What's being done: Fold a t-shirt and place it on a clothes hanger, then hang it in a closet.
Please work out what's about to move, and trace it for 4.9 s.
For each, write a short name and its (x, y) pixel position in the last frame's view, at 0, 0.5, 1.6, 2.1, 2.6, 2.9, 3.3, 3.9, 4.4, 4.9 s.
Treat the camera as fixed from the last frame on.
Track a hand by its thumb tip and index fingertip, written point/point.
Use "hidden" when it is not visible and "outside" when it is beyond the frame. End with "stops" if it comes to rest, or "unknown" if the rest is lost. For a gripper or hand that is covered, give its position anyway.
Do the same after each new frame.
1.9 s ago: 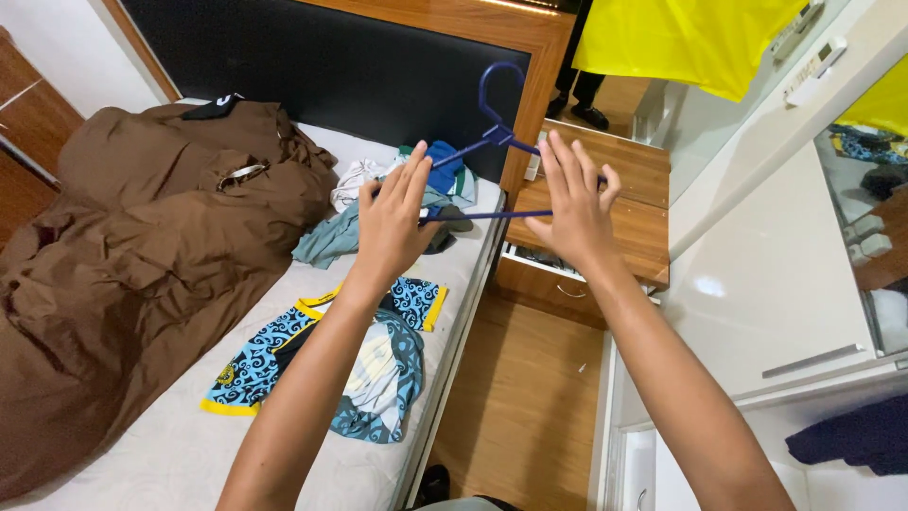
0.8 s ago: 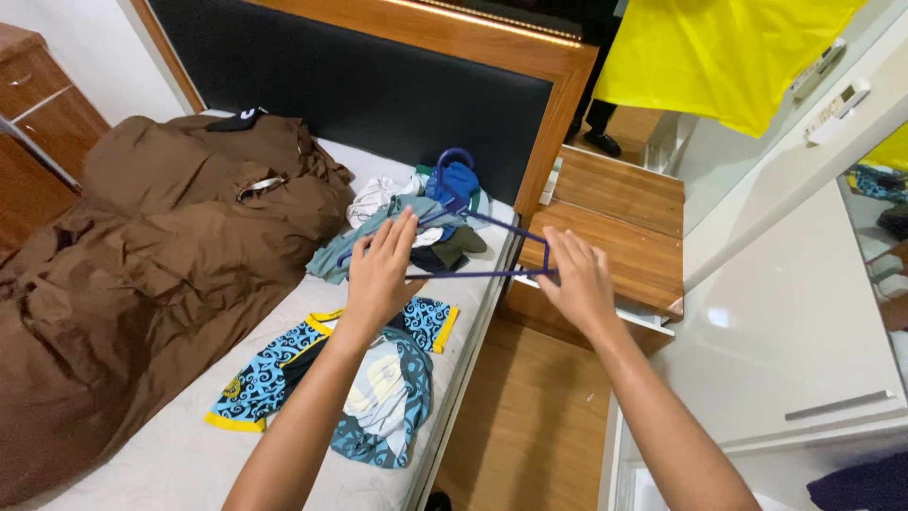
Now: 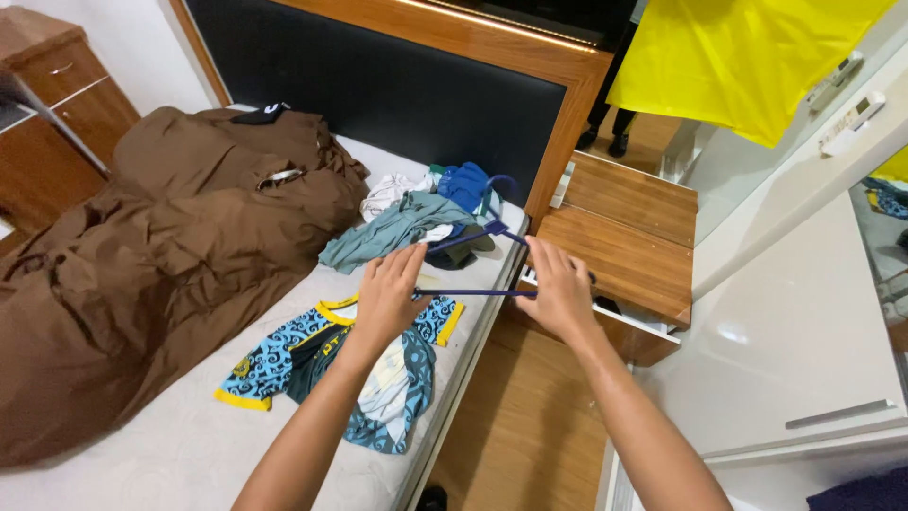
dark blue plastic clothes hanger: (494, 237) (517, 295) (375, 333) (342, 319) (360, 314) (370, 325) (372, 331) (364, 318) (362, 310) (359, 300)
blue patterned jersey with yellow trim: (357, 362) (357, 362) (357, 362) (357, 362) (357, 362) (357, 362) (357, 362) (357, 362) (357, 362) (361, 317)
left hand: (428, 301)/(422, 245) (472, 366)/(462, 304) (337, 418)/(308, 362) (302, 400)/(272, 349) (342, 373)/(319, 341) (357, 374)/(338, 349) (360, 371)/(345, 353) (356, 358)/(338, 341) (357, 351)/(338, 334) (355, 346)/(337, 329)
right hand: (514, 301)/(528, 236) (543, 363)/(554, 294) (428, 394)/(432, 325) (391, 378)/(398, 313) (402, 349)/(404, 306) (406, 348)/(403, 314) (403, 348)/(402, 320) (396, 333)/(394, 308) (394, 326)/(390, 299) (393, 319)/(386, 283)

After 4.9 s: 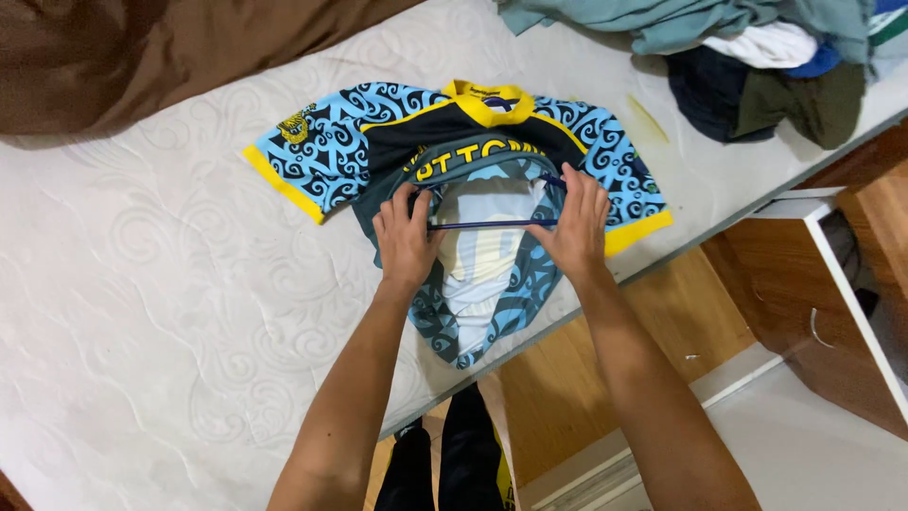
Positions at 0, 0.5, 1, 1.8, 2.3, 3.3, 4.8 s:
dark blue plastic clothes hanger: (492, 159) (525, 165) (696, 260) hidden hidden hidden hidden
blue patterned jersey with yellow trim: (480, 199) (490, 205) (520, 158) (533, 447) outside outside outside
left hand: (442, 233)/(428, 191) (435, 250)/(402, 177) (396, 425)/(137, 276) unknown
right hand: (528, 229)/(566, 164) (564, 257)/(634, 178) (709, 444)/outside unknown

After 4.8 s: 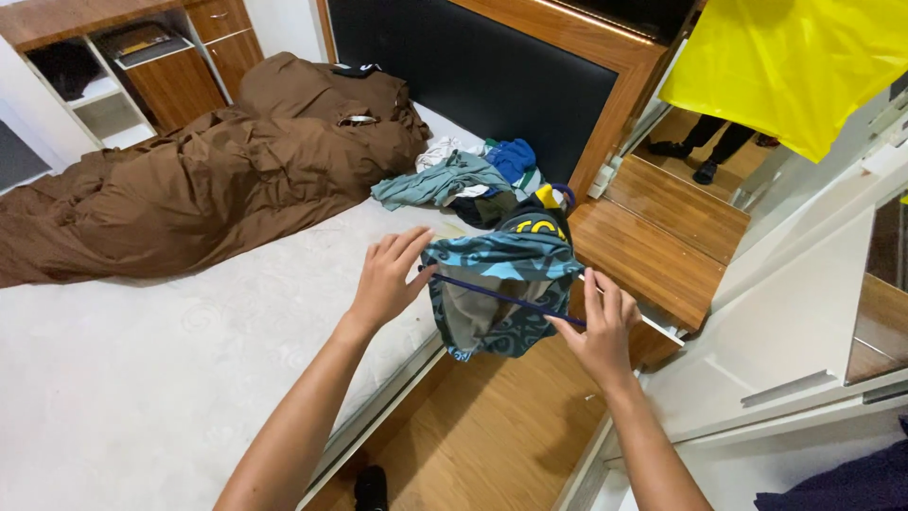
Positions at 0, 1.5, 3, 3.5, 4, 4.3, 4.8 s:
dark blue plastic clothes hanger: (522, 255) (490, 261) (419, 257) (415, 249) (423, 249) (430, 244) (449, 249)
blue patterned jersey with yellow trim: (502, 281) (463, 312) (420, 305) (432, 303) (436, 303) (448, 299) (456, 301)
left hand: (431, 268)/(431, 232) (456, 302)/(457, 241) (408, 312)/(384, 251) (403, 302)/(379, 242) (413, 306)/(391, 247) (419, 302)/(399, 244) (429, 306)/(418, 249)
right hand: (547, 320)/(587, 271) (517, 331)/(548, 279) (528, 293)/(533, 270) (495, 327)/(499, 324) (523, 279)/(525, 272) (503, 320)/(504, 316) (535, 281)/(535, 274)

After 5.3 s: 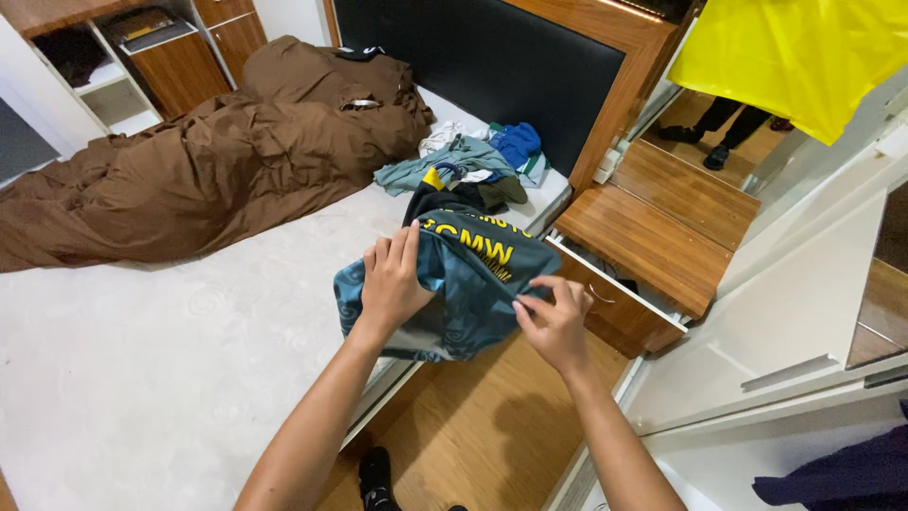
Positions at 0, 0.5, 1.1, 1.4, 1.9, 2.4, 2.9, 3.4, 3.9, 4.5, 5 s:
dark blue plastic clothes hanger: (448, 224) (502, 259) (532, 261) (555, 252) (561, 255) (578, 256) (569, 247) (604, 241) (570, 244) (578, 251) (520, 270)
blue patterned jersey with yellow trim: (457, 277) (486, 319) (506, 326) (516, 317) (531, 312) (520, 325) (523, 310) (528, 304) (523, 319) (526, 325) (501, 347)
left hand: (433, 277)/(413, 221) (460, 312)/(467, 256) (452, 296)/(478, 266) (448, 312)/(469, 286) (466, 301)/(459, 257) (439, 272)/(442, 263) (451, 254)/(452, 224) (440, 281)/(443, 273) (455, 255)/(455, 225) (473, 290)/(473, 279) (518, 275)/(520, 256)
right hand: (514, 308)/(517, 301) (515, 229)/(533, 205) (550, 224)/(543, 229) (579, 219)/(571, 225) (585, 223)/(574, 229) (607, 224)/(591, 225) (589, 219)/(575, 222) (636, 219)/(621, 219) (591, 224)/(577, 225) (614, 222)/(598, 223) (533, 254)/(523, 257)

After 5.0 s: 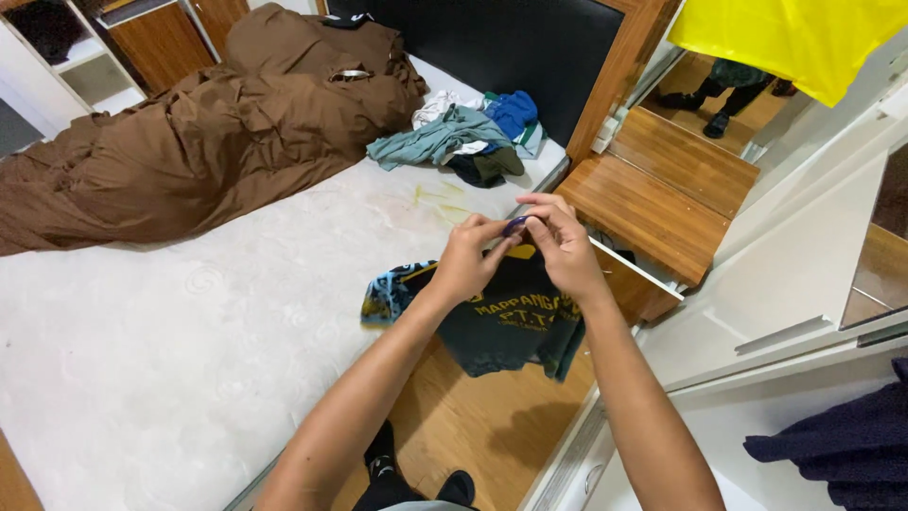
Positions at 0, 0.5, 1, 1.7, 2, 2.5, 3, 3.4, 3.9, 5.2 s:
dark blue plastic clothes hanger: (516, 236) (511, 242) (505, 251) (543, 242) (559, 246) (582, 235) (568, 246) (588, 235) (569, 237) (560, 237)
blue patterned jersey with yellow trim: (497, 315) (456, 343) (499, 324) (505, 307) (503, 318) (525, 304) (504, 300) (521, 310) (506, 294) (502, 317)
left hand: (514, 241)/(517, 221) (499, 252)/(498, 250) (452, 267)/(451, 249) (472, 250)/(477, 242) (487, 250)/(492, 239) (469, 248)/(465, 220) (451, 213)/(453, 205) (467, 241)/(462, 217) (454, 200)/(454, 194) (484, 242)/(489, 228)
right hand: (529, 219)/(519, 222) (502, 233)/(511, 232) (519, 225)/(512, 222) (560, 222)/(559, 200) (566, 234)/(555, 236) (594, 220)/(585, 223) (582, 235)/(565, 240) (607, 218)/(589, 225) (587, 220)/(570, 231) (575, 216)/(551, 230)

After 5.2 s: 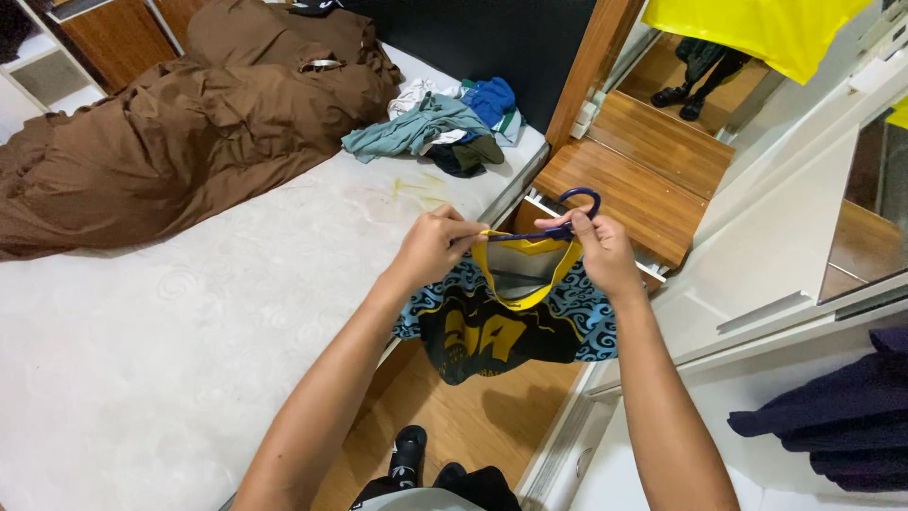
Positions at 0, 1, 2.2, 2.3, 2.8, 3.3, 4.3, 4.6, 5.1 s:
dark blue plastic clothes hanger: (560, 231) (511, 228) (515, 235) (523, 234) (557, 236) (576, 225) (583, 225) stops
blue patterned jersey with yellow trim: (504, 315) (490, 304) (486, 313) (493, 311) (517, 329) (520, 281) (520, 314) (529, 304) (530, 303)
left hand: (483, 239)/(488, 225) (499, 232)/(493, 224) (510, 243)/(501, 237) (523, 242)/(514, 242) (543, 263)/(536, 247) (479, 224)/(479, 200) (464, 219)/(469, 193) (474, 227)/(486, 217) (476, 238)/(479, 214)
right hand: (575, 210)/(550, 225) (547, 249)/(545, 232) (520, 233)/(533, 222) (524, 224)/(543, 220) (556, 218)/(560, 221) (579, 212)/(574, 214) (586, 211)/(584, 214) (596, 211)/(597, 215) (594, 210)/(595, 216)

